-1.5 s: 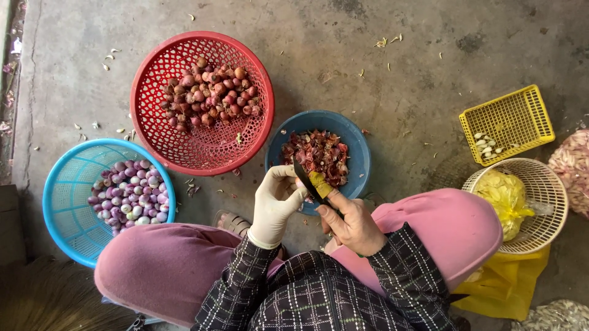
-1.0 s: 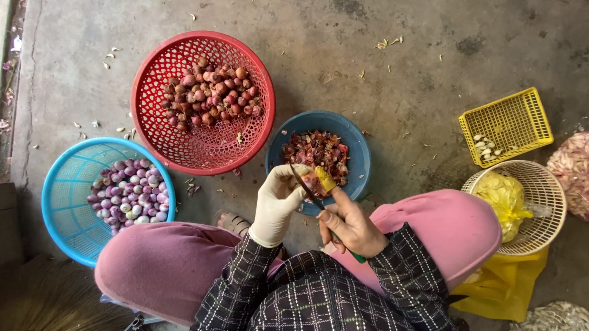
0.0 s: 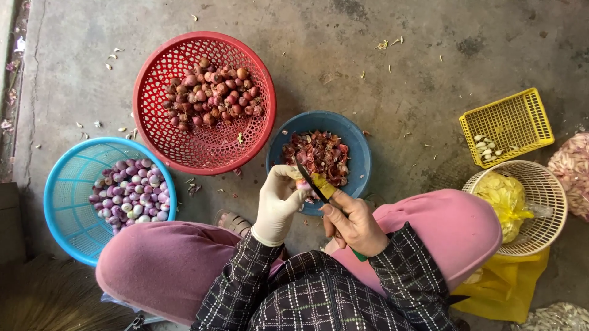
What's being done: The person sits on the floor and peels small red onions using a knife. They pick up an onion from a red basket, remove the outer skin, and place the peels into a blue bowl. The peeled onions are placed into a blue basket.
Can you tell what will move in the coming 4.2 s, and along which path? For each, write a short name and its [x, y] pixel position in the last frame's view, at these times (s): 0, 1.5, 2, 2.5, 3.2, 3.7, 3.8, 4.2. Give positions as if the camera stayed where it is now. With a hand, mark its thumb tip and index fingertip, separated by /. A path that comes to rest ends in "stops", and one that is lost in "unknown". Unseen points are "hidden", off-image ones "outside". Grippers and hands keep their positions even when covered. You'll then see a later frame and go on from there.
green-handled knife: [328, 204] [335, 214] [326, 207] [330, 207] [334, 219] [314, 236] [315, 239] [333, 222]
small red onion: [303, 185] [306, 187] [304, 182] [303, 184] [308, 186] [293, 200] [292, 204] [288, 199]
left hand: [308, 191]/[295, 176] [312, 192]/[307, 176] [316, 190]/[303, 167] [310, 191]/[299, 167] [306, 189]/[300, 178] [290, 204]/[287, 189] [287, 208]/[284, 193] [284, 199]/[287, 182]
right hand: [327, 206]/[315, 193] [334, 200]/[320, 195] [321, 210]/[317, 191] [327, 203]/[317, 198] [331, 207]/[321, 179] [310, 227]/[307, 200] [313, 229]/[305, 201] [331, 200]/[314, 190]

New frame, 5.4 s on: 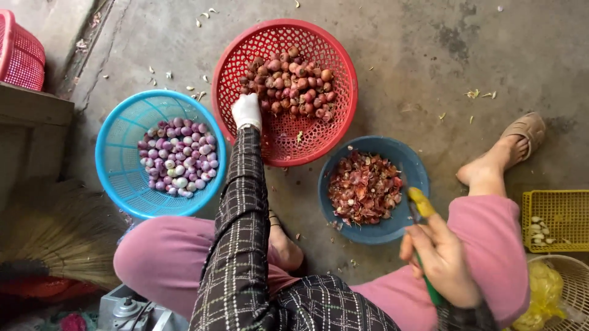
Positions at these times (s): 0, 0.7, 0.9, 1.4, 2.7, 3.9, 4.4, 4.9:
green-handled knife: [421, 241] [395, 239] [388, 235] [399, 240] [383, 237] [383, 245] stops
small red onion: [247, 93] [372, 201] [373, 201] [376, 211] [364, 215] stops
left hand: [254, 99]/[253, 101] [375, 215]/[369, 192] [376, 217]/[371, 192] [374, 224]/[373, 205] [369, 226]/[362, 206] [362, 217]/[356, 200] [363, 215]/[366, 197] [367, 226]/[366, 203]
right hand: [412, 232]/[409, 202] [393, 231]/[384, 205] [386, 236]/[382, 204] [391, 238]/[393, 220] [377, 237]/[380, 209] [383, 240]/[372, 216] [384, 242]/[373, 213] [384, 246]/[373, 216]

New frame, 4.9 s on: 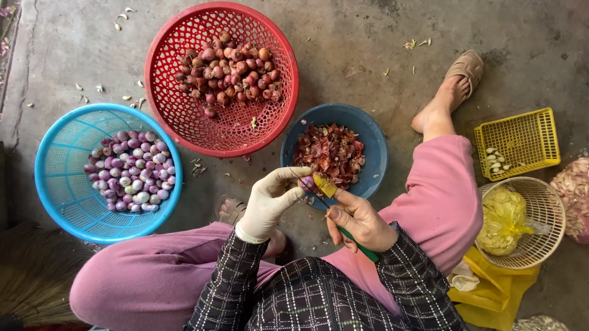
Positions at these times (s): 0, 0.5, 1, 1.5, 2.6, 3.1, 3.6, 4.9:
green-handled knife: [332, 211] [335, 208] [340, 211] [333, 209] [331, 204] [356, 204] [325, 210] [333, 210]
left hand: [309, 191]/[306, 169] [307, 186]/[306, 166] [313, 186]/[309, 164] [307, 188]/[304, 172] [308, 192]/[299, 174] [299, 184]/[296, 161] [313, 192]/[301, 172] [314, 192]/[301, 160]
right hand: [333, 208]/[318, 181] [334, 201]/[322, 181] [338, 201]/[327, 169] [331, 208]/[317, 185] [330, 207]/[317, 188] [352, 187]/[345, 159] [323, 207]/[316, 185] [332, 199]/[318, 188]

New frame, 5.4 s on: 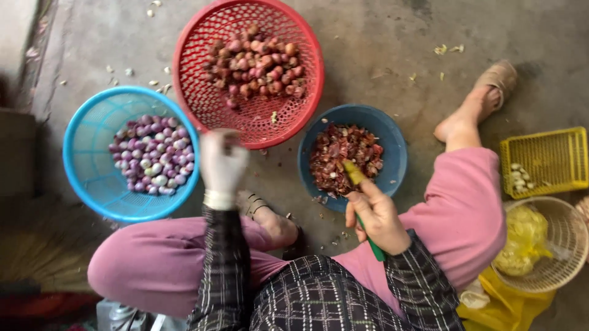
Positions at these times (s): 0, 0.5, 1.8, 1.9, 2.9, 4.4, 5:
green-handled knife: [357, 210] [362, 202] [343, 203] [343, 204] [342, 205] [349, 210] [348, 215]
small red onion: [233, 103] [214, 101] [329, 182] stops
left hand: [238, 148]/[240, 133] [218, 101]/[219, 106] [329, 191]/[320, 171] [330, 191]/[320, 172] [326, 186]/[323, 168] stops
right hand: [354, 192]/[344, 183] [356, 206]/[355, 175] [335, 207]/[335, 185] [335, 207]/[334, 185] [340, 206]/[337, 177] [347, 199]/[339, 177] [345, 205]/[338, 179]

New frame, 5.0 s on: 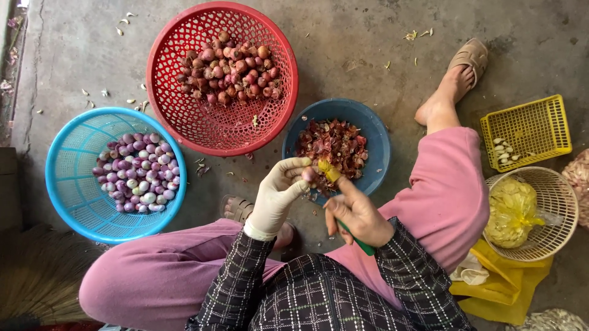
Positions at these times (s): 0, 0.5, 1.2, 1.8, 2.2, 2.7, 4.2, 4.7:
green-handled knife: [335, 208] [339, 209] [331, 202] [341, 192] [328, 203] [339, 197] [338, 210] [331, 201]
left hand: [308, 182]/[303, 160] [315, 187]/[308, 167] [315, 189]/[299, 170] [309, 192]/[304, 172] [311, 179]/[300, 168] [309, 183]/[299, 170] [307, 183]/[305, 167] [310, 180]/[306, 169]
right hand: [331, 198]/[323, 173] [338, 199]/[324, 177] [322, 206]/[317, 185] [339, 190]/[328, 173] [320, 205]/[316, 183] [333, 194]/[321, 179] [333, 196]/[323, 176] [322, 202]/[316, 179]

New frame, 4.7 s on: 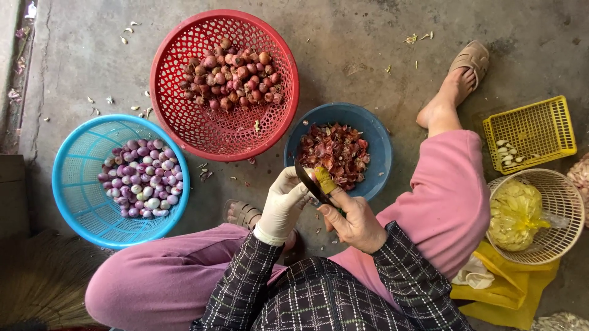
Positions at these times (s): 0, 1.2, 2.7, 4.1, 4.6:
green-handled knife: [329, 203] [340, 207] [332, 210] [377, 190] [362, 187]
small red onion: hidden hidden hidden [203, 108] [245, 100]
left hand: [309, 182]/[305, 172] [310, 183]/[307, 164] [301, 175]/[297, 167] [204, 112]/[208, 110] [244, 106]/[241, 96]
right hand: [320, 204]/[315, 182] [340, 193]/[325, 179] [323, 197]/[324, 175] [377, 191]/[361, 171] [361, 190]/[351, 167]

